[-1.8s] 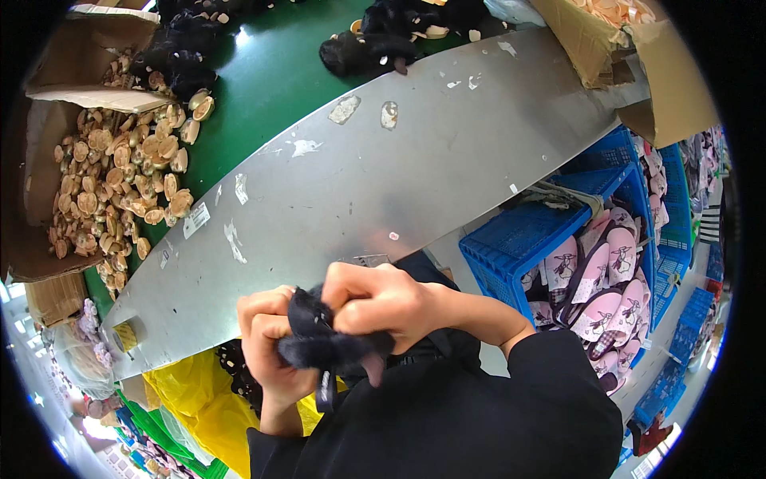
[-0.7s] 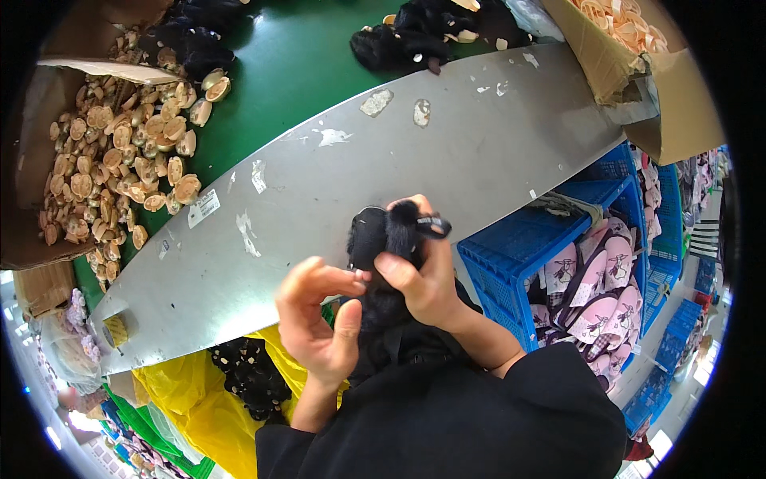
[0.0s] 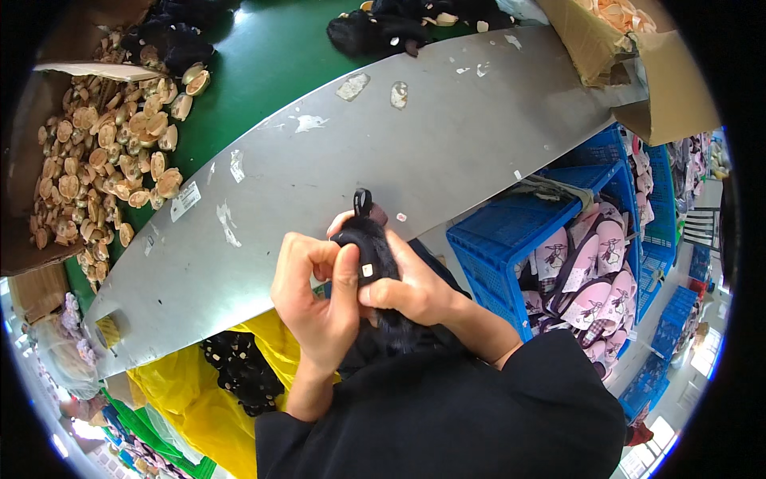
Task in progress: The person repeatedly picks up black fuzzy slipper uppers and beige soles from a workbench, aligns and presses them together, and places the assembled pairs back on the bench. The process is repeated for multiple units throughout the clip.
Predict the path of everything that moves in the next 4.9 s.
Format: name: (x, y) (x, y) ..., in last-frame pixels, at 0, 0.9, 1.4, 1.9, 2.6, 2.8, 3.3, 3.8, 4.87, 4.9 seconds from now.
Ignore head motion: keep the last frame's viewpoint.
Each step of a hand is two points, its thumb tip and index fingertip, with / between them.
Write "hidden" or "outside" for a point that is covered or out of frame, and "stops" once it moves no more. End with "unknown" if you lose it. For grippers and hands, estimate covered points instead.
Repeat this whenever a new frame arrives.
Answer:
black fuzzy plush piece with brown horns: (366, 257) (368, 276) (300, 263) (303, 263) (328, 268) (309, 283) (304, 316) (293, 321) (312, 244) (312, 243)
beige slotted plastic piece: outside outside outside outside (340, 228) (325, 307) (329, 334) (303, 360) (327, 277) (326, 277)
left hand: (356, 246)/(340, 266) (358, 279)/(337, 255) (280, 287)/(257, 263) (282, 280)/(269, 254) (316, 277)/(308, 246) (328, 288)/(323, 265) (340, 310)/(330, 275) (339, 295)/(292, 279) (303, 268)/(303, 268) (306, 263)/(303, 265)
right hand: (365, 292)/(334, 236) (381, 258)/(374, 265) outside outside (363, 238)/(305, 188) (357, 297)/(290, 265) (362, 329)/(316, 299) (269, 286)/(309, 288) (314, 265)/(355, 259) (313, 261)/(350, 257)

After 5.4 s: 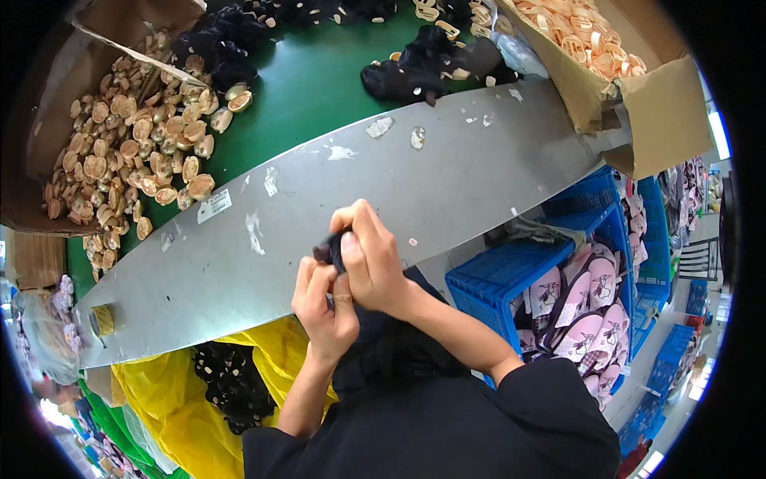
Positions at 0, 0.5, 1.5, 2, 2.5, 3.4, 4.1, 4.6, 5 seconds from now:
gold oval plastic shell: hidden hidden hidden hidden hidden (127, 205) (278, 232) (369, 220) (346, 244)
gold oval plastic shell: hidden hidden hidden hidden hidden hidden (243, 235) (180, 243) (176, 212)
left hand: (342, 270)/(338, 275) (305, 276)/(309, 287) (127, 257)/(99, 262) (137, 232)/(123, 221) (144, 209)/(130, 190) (118, 197)/(127, 204) (247, 250)/(248, 225) (174, 232)/(180, 232) (337, 265)/(327, 246)
right hand: (349, 235)/(340, 227) (327, 247)/(329, 202) (425, 211)/(423, 213) (428, 226)/(428, 229) (419, 219)/(419, 222) (412, 215)/(412, 219) (306, 256)/(299, 205) (357, 216)/(348, 201) (347, 243)/(330, 231)

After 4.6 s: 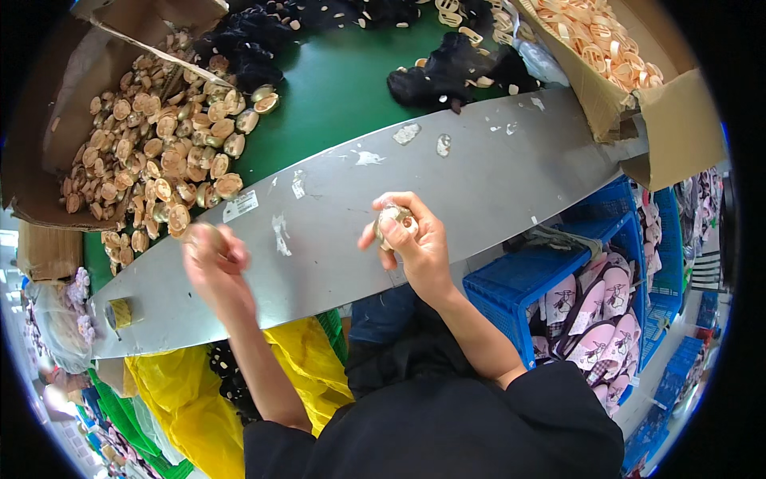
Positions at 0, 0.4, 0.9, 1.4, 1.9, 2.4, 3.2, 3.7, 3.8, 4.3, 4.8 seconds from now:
gold oval plastic shell: (396, 225) (373, 248) (365, 260) (394, 249) (474, 213) (469, 222) (437, 276) (439, 278) (439, 279) (436, 286) (432, 295)
gold oval plastic shell: (206, 242) (201, 211) stops
black fuzzy plush piece with brown horns: (426, 87) (426, 87) (426, 87) (426, 87) (427, 93) (389, 133) (390, 269) (398, 269) (403, 266) (397, 280) (361, 295)
left hand: (201, 232)/(207, 232) (364, 268)/(354, 249) (359, 274)/(360, 266) (400, 285)/(397, 265) (402, 102)/(411, 80) (373, 143)/(366, 126) (400, 307)/(375, 277) (349, 291)/(320, 252) (370, 320)/(345, 270) (390, 333)/(387, 276) (351, 284)/(353, 248)
right hand: (385, 221)/(376, 206) (374, 247)/(358, 235) (378, 269)/(369, 255) (396, 274)/(382, 217) (474, 200)/(461, 198) (465, 211)/(454, 209) (403, 276)/(402, 260) (408, 270)/(411, 271) (406, 269)/(407, 264) (388, 324)/(391, 301) (409, 303)/(408, 277)

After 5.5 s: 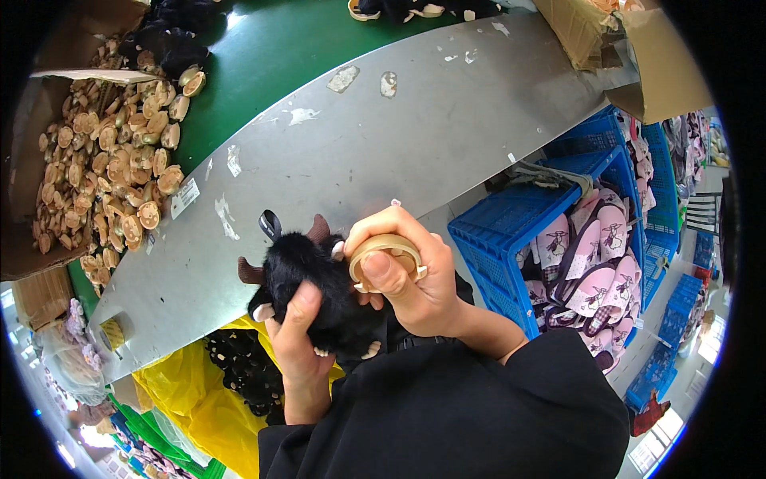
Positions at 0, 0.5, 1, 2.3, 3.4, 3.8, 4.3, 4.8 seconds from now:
gold oval plastic shell: (385, 262) (393, 284) (393, 278) (373, 289) (393, 295) (366, 165) (395, 174) (419, 272)
black fuzzy plush piece with brown horns: (314, 293) (315, 294) (322, 299) (331, 306) (346, 294) (335, 186) (365, 173) (383, 257)
left hand: (302, 290)/(314, 241) (329, 297)/(313, 247) (304, 294)/(306, 261) (331, 306)/(322, 287) (342, 288)/(325, 259) (339, 197)/(326, 190) (376, 162)/(334, 181) (386, 233)/(348, 257)
right hand: (361, 263)/(349, 249) (375, 300)/(360, 257) (393, 292)/(359, 253) (345, 308)/(344, 251) (363, 314)/(377, 255) (340, 163)/(351, 141) (392, 203)/(372, 124) (438, 283)/(365, 249)

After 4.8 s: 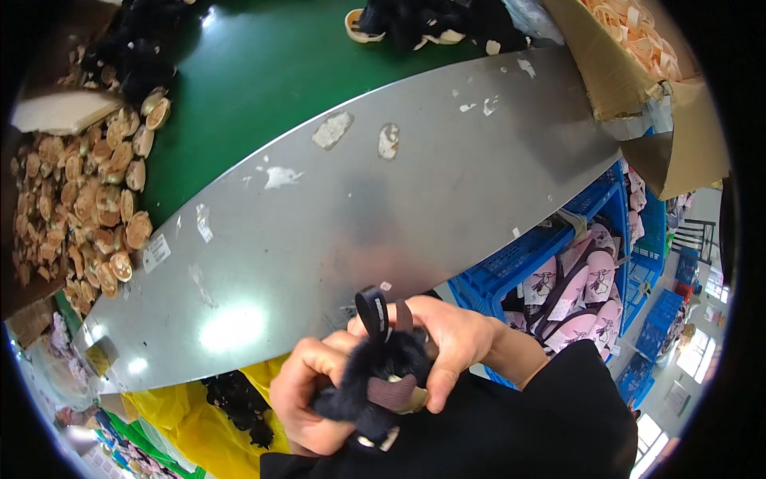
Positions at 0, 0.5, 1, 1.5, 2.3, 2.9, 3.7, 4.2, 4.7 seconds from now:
gold oval plastic shell: (410, 395) (362, 398) hidden hidden hidden hidden hidden hidden hidden
black fuzzy plush piece with brown horns: (377, 383) (320, 422) (338, 472) (332, 449) (351, 446) (332, 437) (309, 461) (278, 399) (237, 401)
left hand: (382, 373)/(341, 379) (330, 436)/(292, 425) outside/(313, 473) (337, 460)/(301, 438) (339, 460)/(340, 446) (335, 440)/(317, 408) (324, 456)/(279, 470) (300, 397)/(221, 410) (244, 404)/(197, 392)
right hand: (429, 415)/(357, 357) (356, 447)/(303, 383) outside/(339, 461) outside/(342, 447) (371, 440)/(359, 442) (351, 463)/(353, 434) (331, 475)/(334, 463) (302, 410)/(291, 403) (273, 411)/(252, 407)

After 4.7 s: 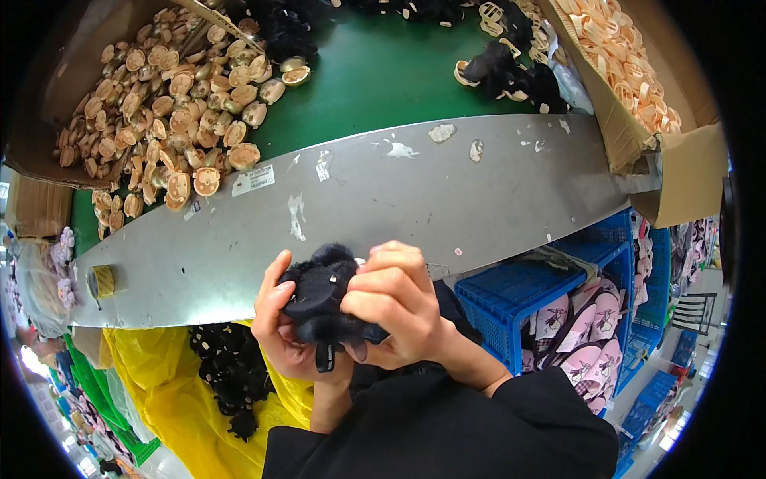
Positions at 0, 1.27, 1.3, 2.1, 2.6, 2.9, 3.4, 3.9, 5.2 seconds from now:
black fuzzy plush piece with brown horns: (326, 302) (348, 322) (345, 317) (376, 291) (379, 296) (385, 304) (380, 306) (384, 311) (403, 302)
left hand: (339, 301)/(281, 286) (381, 319)/(298, 312) (378, 314)/(293, 298) (353, 303)/(333, 301) (364, 300)/(352, 314) (356, 301)/(345, 308) (376, 319)/(356, 324) (373, 321)/(356, 331) (394, 307)/(383, 264)
right hand: (349, 330)/(348, 303) (369, 322)/(359, 283) (376, 318)/(361, 277) (368, 322)/(355, 253) (380, 318)/(355, 270) (392, 332)/(360, 271) (366, 343)/(350, 300) (377, 337)/(378, 329) (436, 312)/(407, 294)

